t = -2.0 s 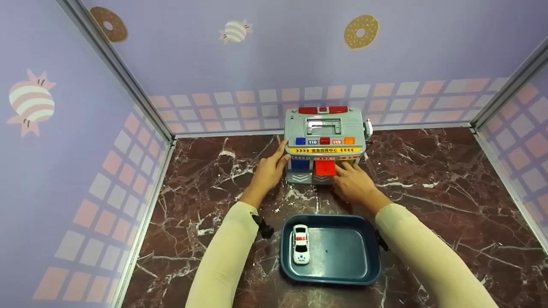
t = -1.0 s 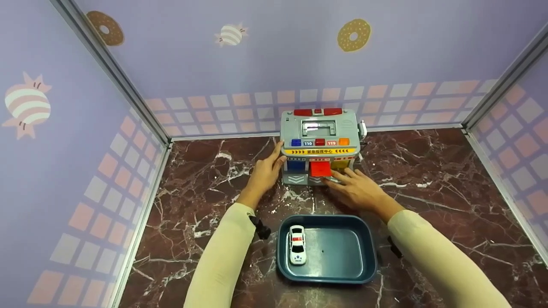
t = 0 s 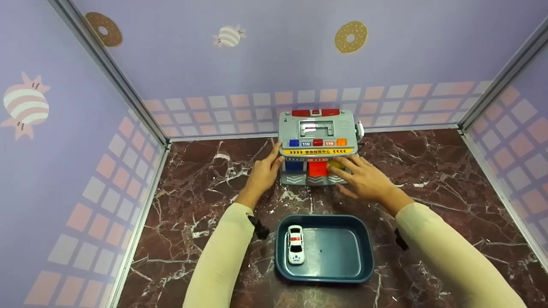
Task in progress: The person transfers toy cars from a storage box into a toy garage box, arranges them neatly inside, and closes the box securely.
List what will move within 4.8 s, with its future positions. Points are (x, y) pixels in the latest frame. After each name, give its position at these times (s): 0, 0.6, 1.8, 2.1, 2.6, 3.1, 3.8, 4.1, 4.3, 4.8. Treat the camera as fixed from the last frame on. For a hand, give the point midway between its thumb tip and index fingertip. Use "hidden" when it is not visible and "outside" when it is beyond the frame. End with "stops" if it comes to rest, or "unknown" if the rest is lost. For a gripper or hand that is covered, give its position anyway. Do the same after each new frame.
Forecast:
right hand: (328, 174) (318, 166) (310, 160) (309, 161) (310, 161) (310, 157) (315, 152) stops

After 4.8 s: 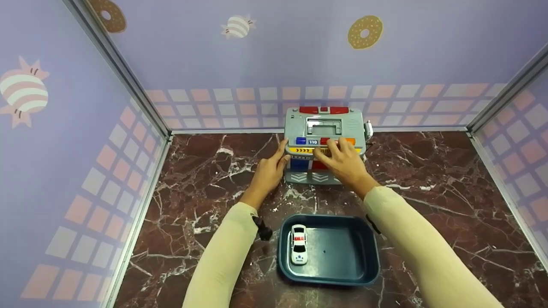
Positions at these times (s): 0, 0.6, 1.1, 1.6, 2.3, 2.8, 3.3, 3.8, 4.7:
right hand: (321, 149) (321, 149) (320, 148) (319, 152) (316, 155) (317, 156) (317, 158) (320, 155) (305, 151)

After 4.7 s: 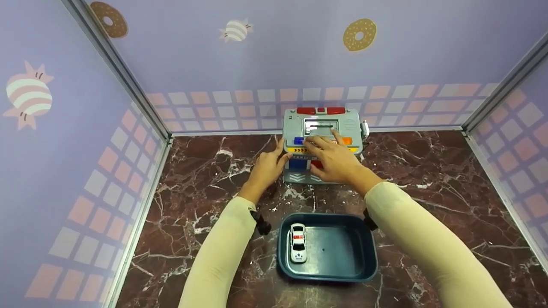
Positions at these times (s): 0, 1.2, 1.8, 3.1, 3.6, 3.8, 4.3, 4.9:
right hand: (303, 151) (302, 150) (302, 151) (304, 157) (318, 168) (320, 176) (321, 194) (307, 224)

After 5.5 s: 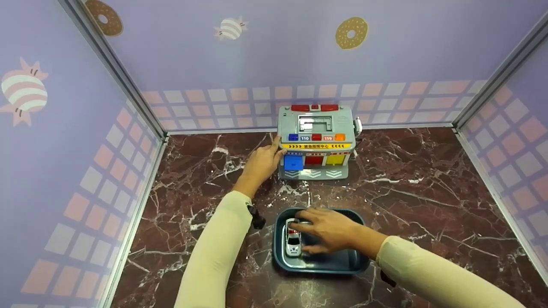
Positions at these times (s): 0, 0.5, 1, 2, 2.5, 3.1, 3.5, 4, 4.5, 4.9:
white toy police car: (293, 237) (293, 237) (293, 238) (292, 238) (295, 235) (299, 230) (304, 223) (310, 214) (316, 203) (319, 194)
right hand: (292, 234) (288, 239) (287, 243) (285, 242) (286, 239) (291, 234) (297, 225) (303, 214) (310, 202) (313, 193)

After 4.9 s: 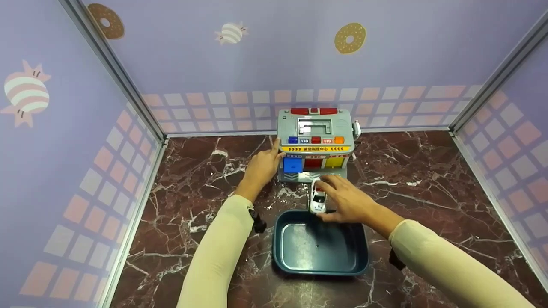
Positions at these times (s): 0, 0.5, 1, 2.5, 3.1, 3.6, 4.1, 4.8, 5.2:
white toy police car: (319, 196) (318, 188) (313, 185) (296, 191) (293, 187) (292, 185) stops
right hand: (313, 196) (314, 187) (310, 185) (291, 189) stops

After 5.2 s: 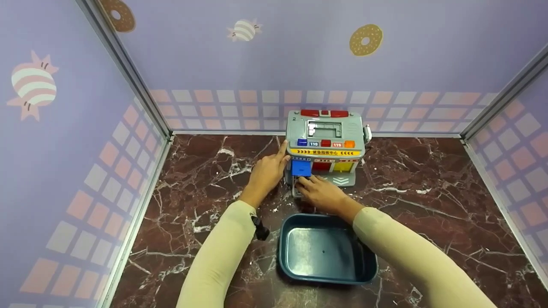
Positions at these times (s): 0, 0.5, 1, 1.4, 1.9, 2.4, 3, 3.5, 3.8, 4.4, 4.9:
right hand: (296, 189) (298, 193) (301, 191) (299, 191) (305, 188) (304, 188) (305, 188) (305, 184) stops

